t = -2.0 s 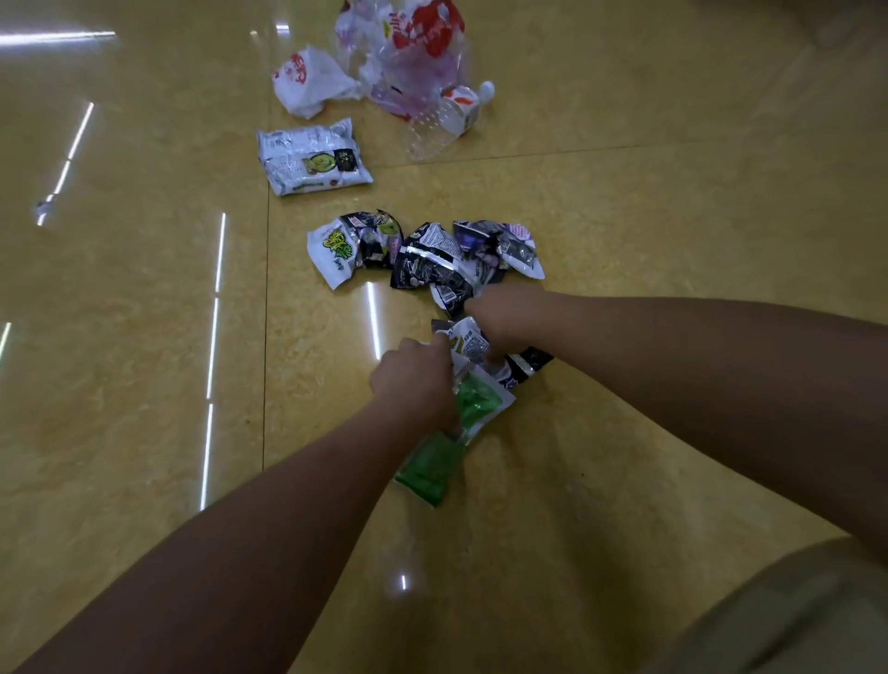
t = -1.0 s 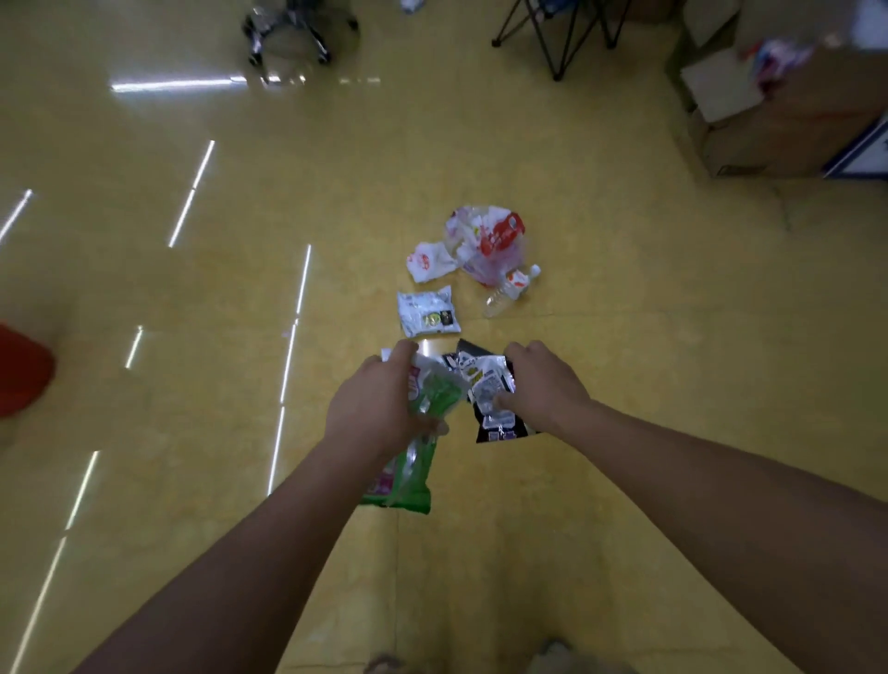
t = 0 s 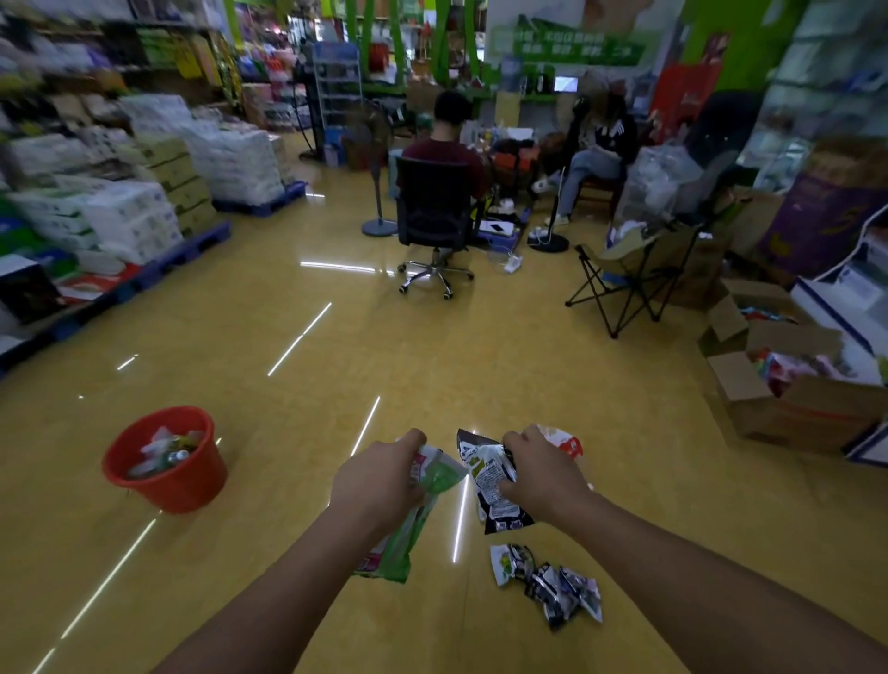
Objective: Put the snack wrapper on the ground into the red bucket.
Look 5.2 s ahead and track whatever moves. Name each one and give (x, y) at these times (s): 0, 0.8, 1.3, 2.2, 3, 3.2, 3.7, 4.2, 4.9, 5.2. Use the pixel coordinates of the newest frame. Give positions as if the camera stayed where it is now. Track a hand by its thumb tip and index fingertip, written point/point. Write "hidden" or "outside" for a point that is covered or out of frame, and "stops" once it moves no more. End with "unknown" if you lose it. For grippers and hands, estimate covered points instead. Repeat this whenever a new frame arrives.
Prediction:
green and white snack wrapper: (413, 511) (314, 466) (273, 391) (117, 364) (52, 343) (57, 337) (54, 350) (100, 381) (180, 426) (198, 434)
black and white snack wrapper: (491, 479) (395, 441) (350, 378) (220, 357) (144, 342) (143, 343) (145, 365) (171, 393) (179, 433) (180, 449)
left hand: (424, 483)/(421, 441) (319, 432)/(317, 391) (272, 363)/(269, 329) (120, 339)/(111, 312) (49, 326)/(39, 306) (54, 324)/(43, 307) (54, 336)/(40, 327) (93, 384)/(84, 377) (180, 429)/(179, 425) (191, 443)/(192, 441)
right hand: (499, 480)/(507, 453) (399, 427)/(401, 409) (356, 354)/(354, 341) (207, 328)/(207, 319) (129, 313)/(130, 304) (128, 312)/(128, 304) (128, 333)/(127, 328) (157, 366)/(155, 363) (171, 411)/(160, 411) (183, 428)/(165, 429)

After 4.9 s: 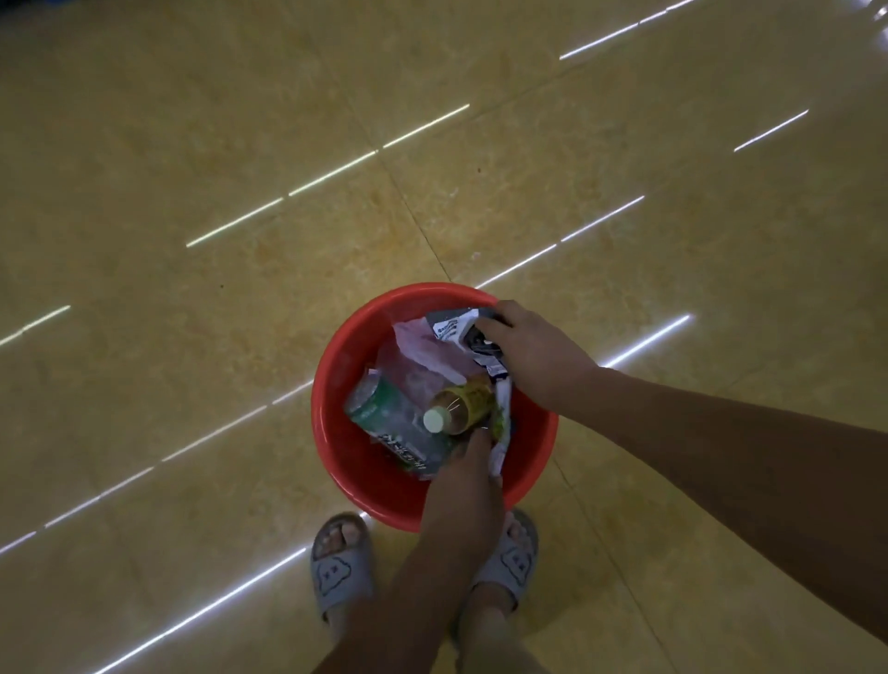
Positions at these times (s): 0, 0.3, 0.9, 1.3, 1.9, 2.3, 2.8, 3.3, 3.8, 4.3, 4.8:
black and white snack wrapper: (472, 338) (451, 340) (461, 342) (474, 348) (474, 348) (474, 348) hidden hidden hidden hidden hidden
left hand: (498, 470)/(498, 440) (491, 470)/(493, 453) (466, 474)/(481, 434) (494, 409)/(486, 363) (846, 197)/outside unknown
right hand: (502, 352)/(478, 317) (489, 372)/(457, 332) (497, 381)/(472, 335) (520, 365)/(490, 331) (800, 266)/(735, 168) unknown

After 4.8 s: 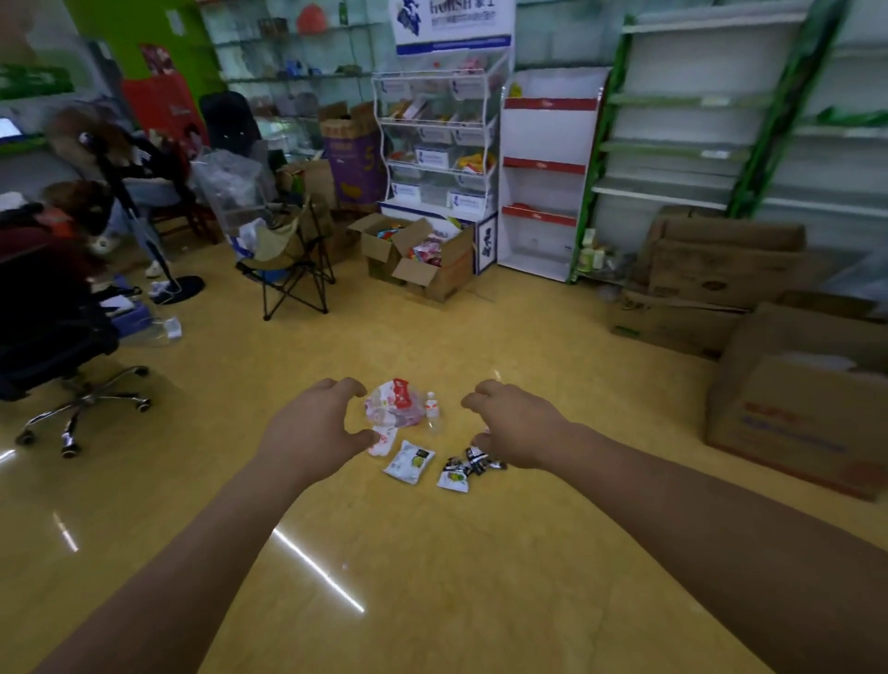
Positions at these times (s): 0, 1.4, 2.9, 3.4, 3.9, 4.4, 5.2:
left hand: (381, 432)/(364, 387) (526, 309)/(510, 291) (526, 288)/(504, 280) (513, 299)/(490, 296) (502, 346)/(482, 345) (497, 399)/(482, 398) (500, 448)/(474, 442)
right hand: (476, 432)/(462, 396) (584, 319)/(571, 301) (547, 280)/(530, 276) (523, 291)/(507, 291) (508, 337)/(493, 337) (501, 390)/(488, 389) (496, 447)/(474, 440)

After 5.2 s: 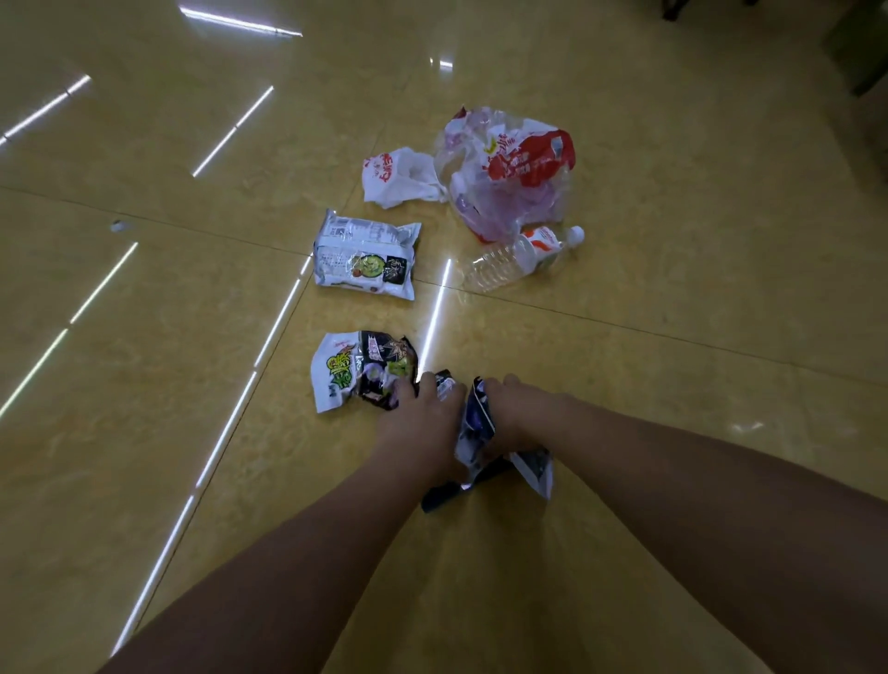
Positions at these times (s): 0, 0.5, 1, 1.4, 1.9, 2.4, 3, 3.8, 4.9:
black and white snack wrapper with silver seam: (455, 466) (466, 450) (457, 418) (430, 109) hidden hidden hidden hidden hidden
black, purple and white snack wrapper: (493, 434) (496, 422) (513, 406) (600, 176) hidden hidden hidden hidden hidden
left hand: (473, 481)/(462, 387) (466, 482)/(462, 383) (460, 449)/(445, 371) (427, 164)/outside unknown
right hand: (478, 467)/(487, 393) (493, 428)/(489, 384) (515, 409)/(502, 369) (609, 197)/(556, 121) unknown

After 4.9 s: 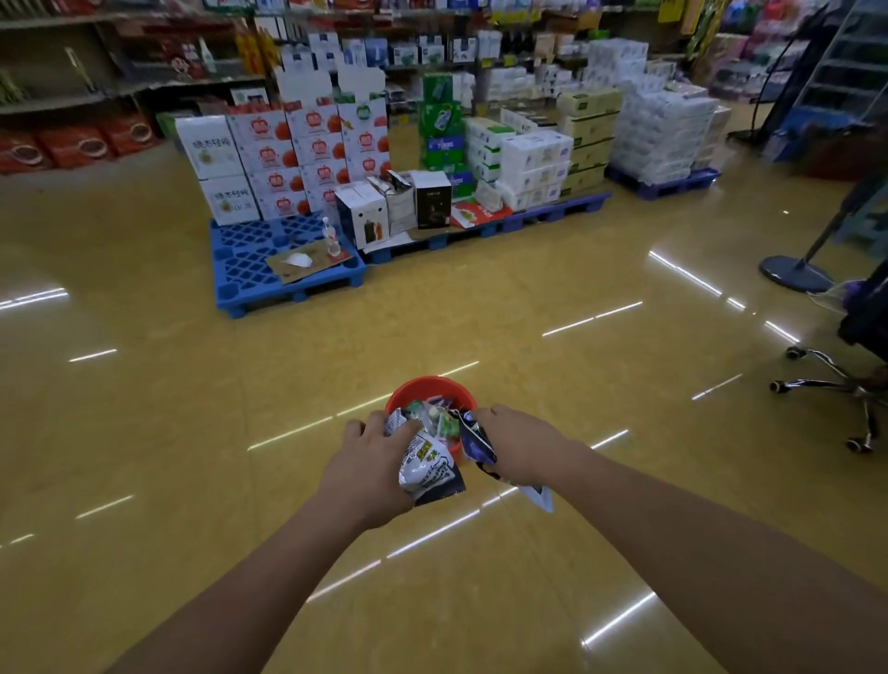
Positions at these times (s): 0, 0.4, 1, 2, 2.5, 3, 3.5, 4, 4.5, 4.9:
black and white snack wrapper with silver seam: (426, 463) (428, 385) (425, 341) (413, 393) (414, 408) (411, 420) (412, 425) (413, 417) (414, 408) (414, 408)
black, purple and white snack wrapper: (483, 449) (466, 381) (453, 341) (429, 384) (418, 394) (416, 406) (416, 411) (436, 401) stops
left hand: (420, 488)/(419, 412) (419, 416)/(419, 360) (419, 365)/(416, 332) (411, 405)/(409, 388) (413, 419)/(405, 401) (411, 430)/(397, 417) (409, 432)/(402, 425) (423, 379)/(418, 375) (440, 324)/(442, 319) (450, 286)/(452, 274)
right hand: (485, 464)/(474, 412) (472, 391)/(459, 350) (458, 345)/(444, 318) (435, 386)/(422, 367) (427, 393)/(411, 379) (426, 402)/(414, 395) (424, 408)/(417, 398) (436, 379)/(430, 372) (454, 333)/(453, 329) (468, 298)/(472, 293)

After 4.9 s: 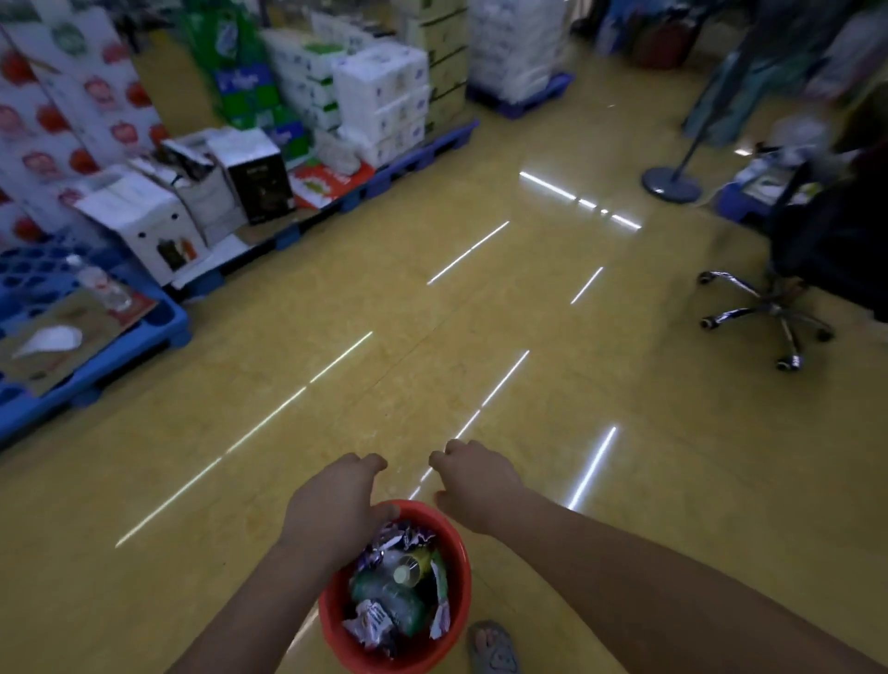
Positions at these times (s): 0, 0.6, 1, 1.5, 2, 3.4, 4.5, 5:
left hand: (405, 498)/(390, 450) (688, 630)/(675, 540) outside unknown
right hand: (439, 485)/(437, 458) (718, 617)/(722, 572) outside unknown

